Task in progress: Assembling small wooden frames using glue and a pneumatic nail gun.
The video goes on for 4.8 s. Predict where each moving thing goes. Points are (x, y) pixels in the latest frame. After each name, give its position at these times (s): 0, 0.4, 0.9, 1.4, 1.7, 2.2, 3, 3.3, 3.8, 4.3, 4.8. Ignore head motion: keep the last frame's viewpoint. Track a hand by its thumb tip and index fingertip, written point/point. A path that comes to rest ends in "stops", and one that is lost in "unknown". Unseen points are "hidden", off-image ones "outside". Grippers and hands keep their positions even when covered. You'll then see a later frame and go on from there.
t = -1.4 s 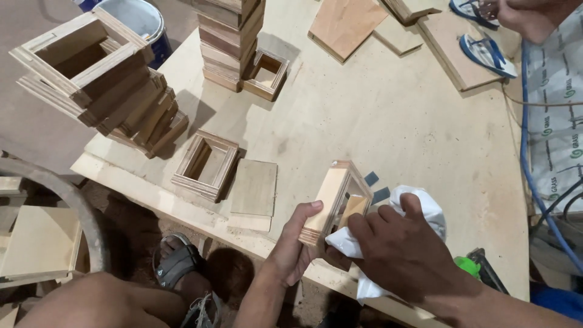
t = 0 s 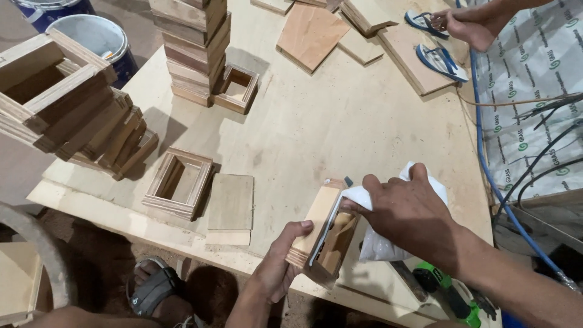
small rectangular wooden frame: (325, 231) (320, 229) (316, 225) (310, 216) (299, 217) (278, 218) (276, 207) (308, 226) (279, 226) stops
white plastic glue bag: (394, 223) (398, 226) (400, 244) (383, 269) (379, 274) (366, 284) (388, 227) (416, 210) (425, 207) (434, 196) (434, 196)
thin greyish plywood panel: (230, 201) (230, 201) (230, 201) (230, 201) (230, 201) (230, 201) (230, 201) (230, 201) (230, 192) (215, 188) (375, 193)
small rectangular wooden frame: (179, 182) (179, 182) (179, 182) (179, 182) (179, 182) (179, 182) (179, 182) (179, 182) (175, 170) (166, 155) (166, 155)
left hand: (308, 222)/(327, 228) (300, 221)/(324, 224) (292, 223)/(325, 214) (282, 218)/(311, 214) (275, 226)/(309, 196) (283, 263)/(286, 229) (253, 214)/(279, 195) (290, 223)/(296, 225) (241, 211)/(197, 191) (216, 184)/(187, 173) (333, 194)/(320, 159)
right hand: (344, 205)/(375, 202) (351, 214)/(382, 209) (355, 226)/(382, 218) (336, 260)/(359, 246) (333, 263)/(352, 244) (327, 281)/(345, 262) (369, 204)/(377, 204) (411, 187)/(430, 196) (397, 189)/(423, 178) (381, 183)/(398, 169) (385, 181)/(382, 158)

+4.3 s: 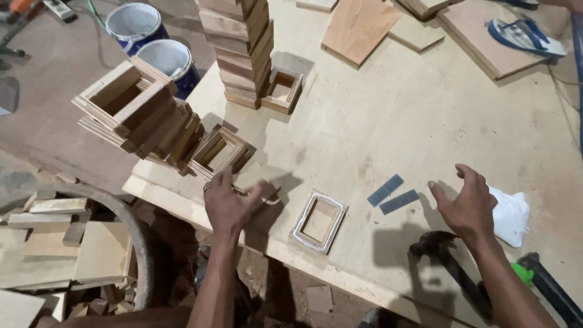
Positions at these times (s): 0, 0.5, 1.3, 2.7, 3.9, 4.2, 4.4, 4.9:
thin greyish plywood panel: (256, 185) (428, 192) outside outside (327, 230) (320, 220) (323, 219) (330, 219)
left hand: (260, 182)/(236, 172) (367, 193)/(356, 158) (479, 292)/(423, 254) (460, 214)/(446, 171) (341, 258)/(303, 230) (329, 250)/(294, 215) (339, 248)/(299, 216) (302, 247)/(307, 202)
right hand: (433, 183)/(456, 167) (429, 181)/(428, 155) outside outside/(485, 173) (342, 228)/(338, 209) (333, 206)/(331, 197) (337, 206)/(335, 198) (327, 252)/(334, 234)

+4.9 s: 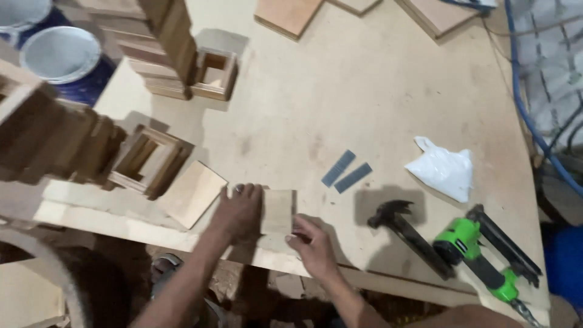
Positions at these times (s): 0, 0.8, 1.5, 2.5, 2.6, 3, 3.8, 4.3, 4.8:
green and black pneumatic nail gun: (480, 255) (480, 255) (480, 255) (506, 227) (474, 216) (315, 186) (316, 196) (309, 216) (312, 203)
left hand: (260, 239)/(260, 191) (280, 243)/(278, 186) (277, 243)/(280, 189) (279, 243)/(282, 190) (278, 242)/(281, 191) (277, 239)/(281, 193) stops
right hand: (284, 241)/(291, 219) (334, 255)/(338, 226) (367, 257)/(369, 225) (501, 243)/(514, 237) (472, 242)/(461, 205) (297, 195)/(316, 194) (309, 219)/(323, 213) (312, 235)/(323, 235) (311, 224)/(329, 220)

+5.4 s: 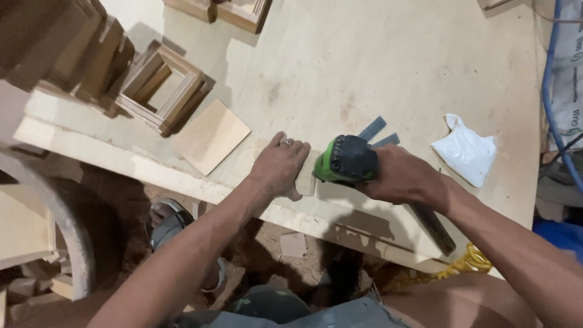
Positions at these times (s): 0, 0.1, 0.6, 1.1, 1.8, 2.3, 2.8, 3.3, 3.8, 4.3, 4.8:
thin greyish plywood panel: (295, 169) (296, 166) (299, 190) (304, 169) (300, 166) (295, 166) (294, 165) (293, 165) (291, 166) (292, 166) (294, 175)
green and black pneumatic nail gun: (357, 164) (372, 157) (441, 166) (433, 171) (404, 167) (376, 157) (370, 153) (366, 171) (355, 179) (363, 168) (387, 161)
left hand: (297, 199)/(306, 151) (303, 199)/(300, 146) (291, 182)/(333, 171) (305, 202)/(318, 152) (303, 195)/(314, 155) (298, 194)/(314, 153) (295, 191)/(311, 154) (294, 190)/(311, 155) (295, 192)/(313, 153) (295, 192)/(313, 153) (306, 148)/(300, 122)
right hand: (351, 186)/(360, 185) (362, 178)/(371, 183) (428, 181)/(422, 171) (407, 193)/(413, 178) (395, 190)/(397, 185) (356, 179)/(362, 173) (357, 182)/(361, 169) (353, 198)/(362, 187) (356, 200)/(365, 197) (358, 198)/(363, 188) (367, 189)/(375, 178)

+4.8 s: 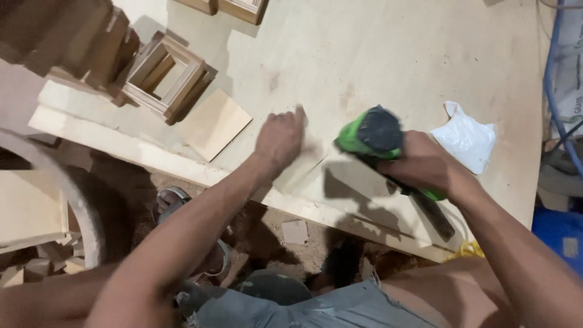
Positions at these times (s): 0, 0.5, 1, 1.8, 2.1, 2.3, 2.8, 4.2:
small rectangular wooden frame: hidden hidden hidden hidden hidden hidden (308, 168) (320, 146)
thin greyish plywood panel: (293, 164) (295, 174) (292, 175) (294, 175) (295, 175) (295, 176) (309, 159) (322, 136)
green and black pneumatic nail gun: (378, 142) (362, 163) (360, 161) (362, 175) (356, 191) (356, 191) (427, 154) (372, 158)
left hand: (305, 138)/(299, 113) (306, 136)/(291, 140) (303, 135)/(290, 140) (305, 137)/(290, 141) (305, 135)/(291, 139) (304, 136)/(291, 140) (296, 133)/(277, 126) (322, 175)/(292, 131)
right hand: (360, 171)/(369, 162) (354, 185)/(362, 177) (347, 181)/(359, 177) (351, 194)/(372, 202) (350, 216)/(366, 217) (355, 216)/(373, 220) (425, 179)/(425, 148) (356, 174)/(364, 164)

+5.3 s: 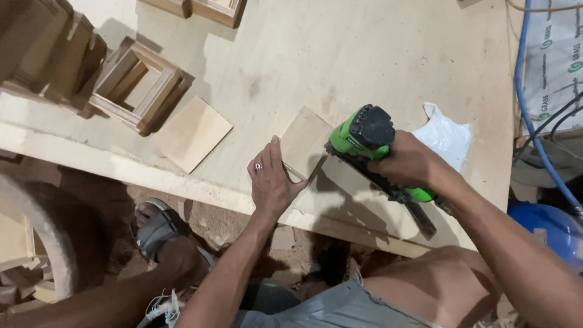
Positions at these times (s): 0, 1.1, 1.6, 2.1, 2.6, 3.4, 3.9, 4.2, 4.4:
small rectangular wooden frame: (306, 151) (265, 98) (246, 27) outside stops
white plastic glue bag: (446, 138) (446, 138) (446, 138) (446, 138) (439, 131) (436, 148) (425, 135) (420, 133) (414, 136)
thin greyish plywood panel: (305, 142) (271, 101) (254, 26) hidden hidden hidden hidden hidden hidden
green and black pneumatic nail gun: (371, 144) (358, 197) (338, 193) (339, 198) stops
small rectangular wooden frame: (136, 84) (136, 84) (136, 84) (136, 84) (136, 84) (148, 97) (166, 58) (162, 58) (127, 92)
left hand: (307, 180)/(275, 138) (227, 118)/(264, 140) (200, 25)/(257, 50) (244, 68)/(227, 53) (169, 154)/(135, 109) (166, 137)/(99, 103) (188, 85)/outside (113, 22)/outside (56, 30)/(100, 27)
right hand: (356, 162)/(368, 164) (345, 213)/(339, 181) (335, 194)/(319, 178) (330, 234)/(323, 178) (415, 147)/(459, 114) (420, 152)/(428, 143) (403, 151)/(447, 121) (430, 140)/(436, 135) (405, 154)/(436, 119)

